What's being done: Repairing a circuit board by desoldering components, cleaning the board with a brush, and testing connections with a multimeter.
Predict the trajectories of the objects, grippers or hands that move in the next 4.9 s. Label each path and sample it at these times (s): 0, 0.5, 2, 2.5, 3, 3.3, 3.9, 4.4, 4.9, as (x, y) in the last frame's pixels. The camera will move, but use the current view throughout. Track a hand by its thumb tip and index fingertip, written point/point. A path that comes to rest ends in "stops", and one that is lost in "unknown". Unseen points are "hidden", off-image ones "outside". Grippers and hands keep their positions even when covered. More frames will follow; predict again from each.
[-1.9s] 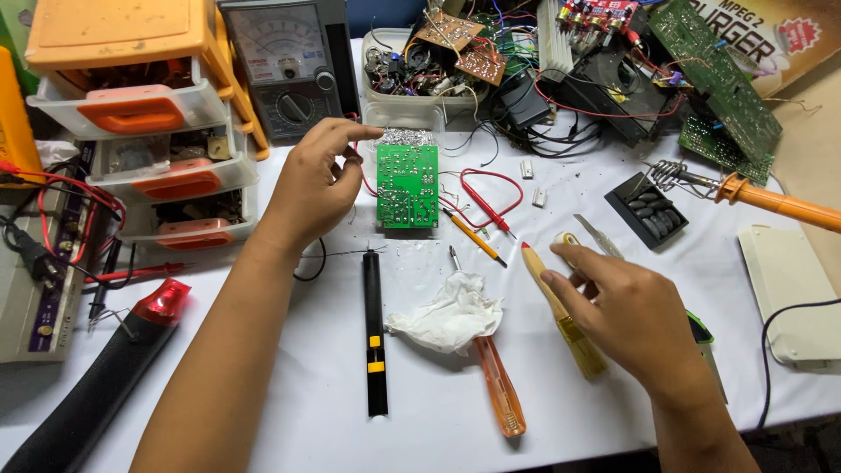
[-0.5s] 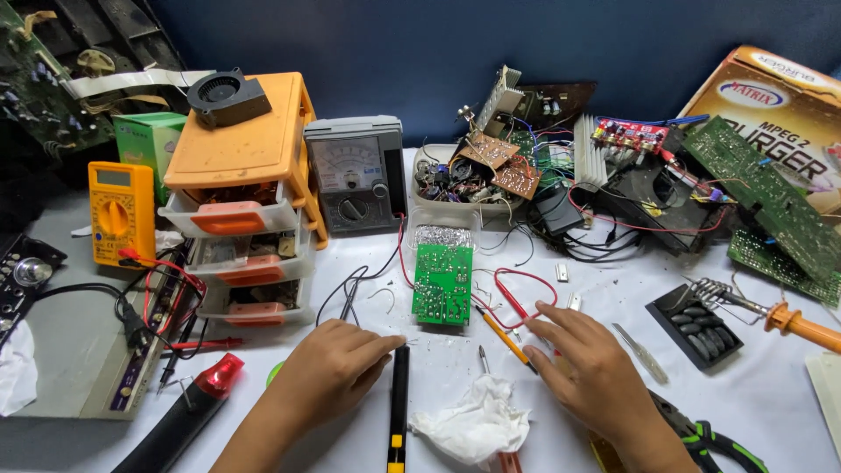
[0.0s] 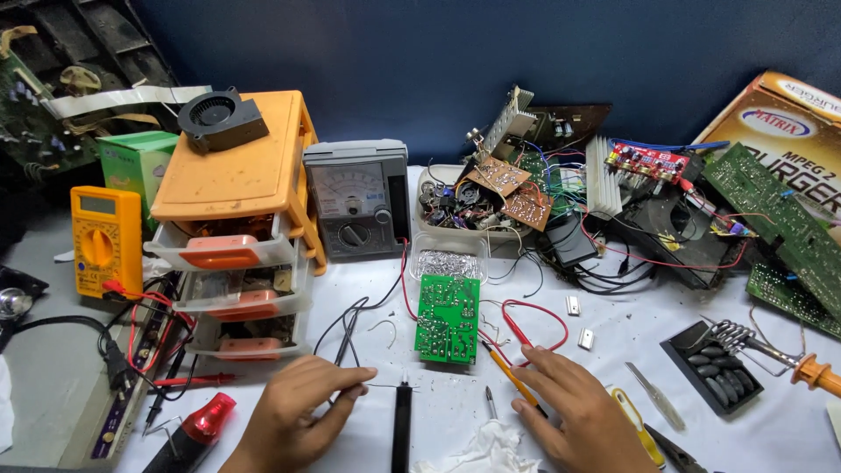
left hand: (360, 391)/(374, 374) (341, 382)/(355, 371) (365, 421)/(312, 429) (383, 414)/(370, 400) (328, 391)/(334, 355) (347, 363)/(358, 342) (369, 332)/(364, 327) (378, 331)/(374, 327) (358, 325)/(364, 318)
right hand: (517, 404)/(514, 373) (520, 406)/(518, 373) (547, 422)/(582, 444) (552, 403)/(572, 425) (584, 370)/(583, 353) (575, 372)/(567, 361) (571, 373)/(565, 364) (570, 373)/(564, 364) (565, 376)/(558, 367)

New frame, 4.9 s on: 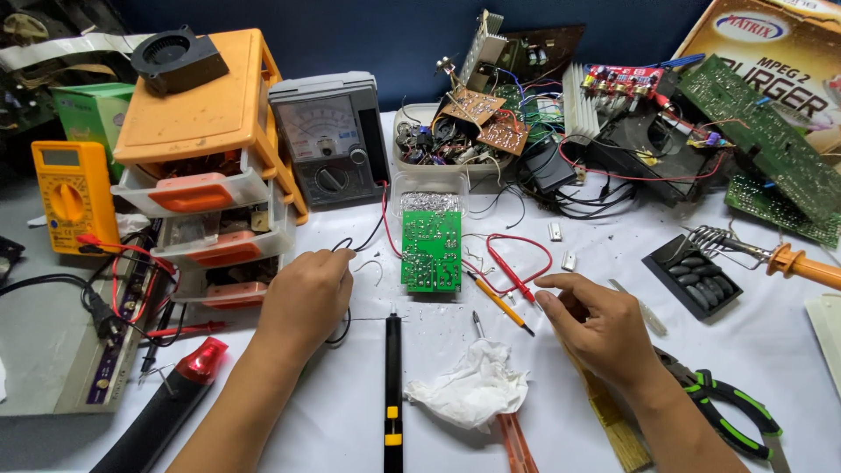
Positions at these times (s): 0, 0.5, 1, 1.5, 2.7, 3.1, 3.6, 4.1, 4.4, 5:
black multimeter probe: hidden hidden (296, 244) (311, 232) (247, 222) (320, 214) (340, 200) (368, 191) (359, 208) (359, 220)
red multimeter probe: (513, 276) (513, 276) (503, 264) (542, 205) (513, 204) (506, 211) (503, 216) stops
left hand: (341, 267)/(347, 260) (332, 276)/(340, 257) (318, 238)/(327, 213) (306, 192)/(315, 173) (275, 225)/(277, 212) (321, 204)/(324, 180) (352, 211)/(361, 198) (391, 213)/(391, 189) (386, 228)/(386, 216) (389, 234)/(390, 224)
right hand: (545, 292)/(539, 285) (535, 279)/(531, 271) (516, 275)/(521, 277) (531, 213)/(531, 213) (499, 212)/(495, 201) (489, 222)/(486, 212) (483, 229)/(482, 218) stops

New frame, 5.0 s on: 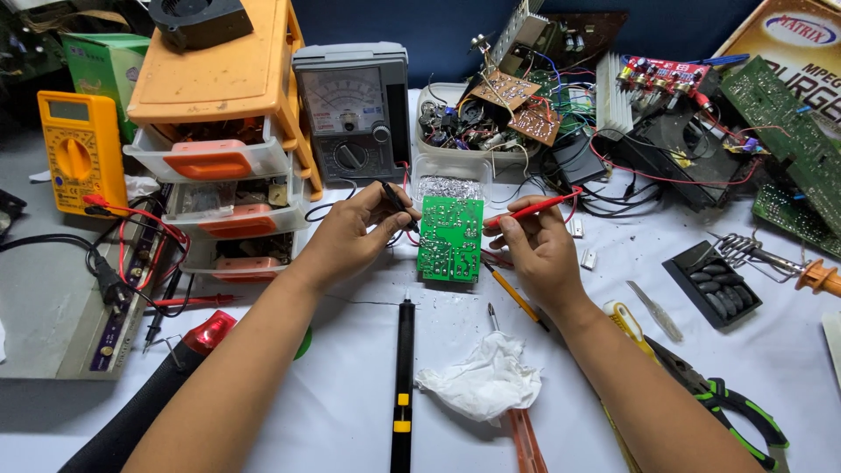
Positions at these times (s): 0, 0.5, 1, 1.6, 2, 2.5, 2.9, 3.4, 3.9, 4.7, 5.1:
red multimeter probe: (526, 212) (525, 211) (518, 215) (517, 219) (518, 221) (516, 221) (516, 219) (516, 219) (511, 224) stops
right hand: (505, 224)/(506, 216) (507, 222)/(508, 213) (498, 226)/(501, 217) (494, 228)/(495, 221) (496, 229)/(497, 222) (495, 228)/(496, 221) (496, 229)/(496, 221) (496, 227)/(496, 219) (490, 228)/(491, 221) stops

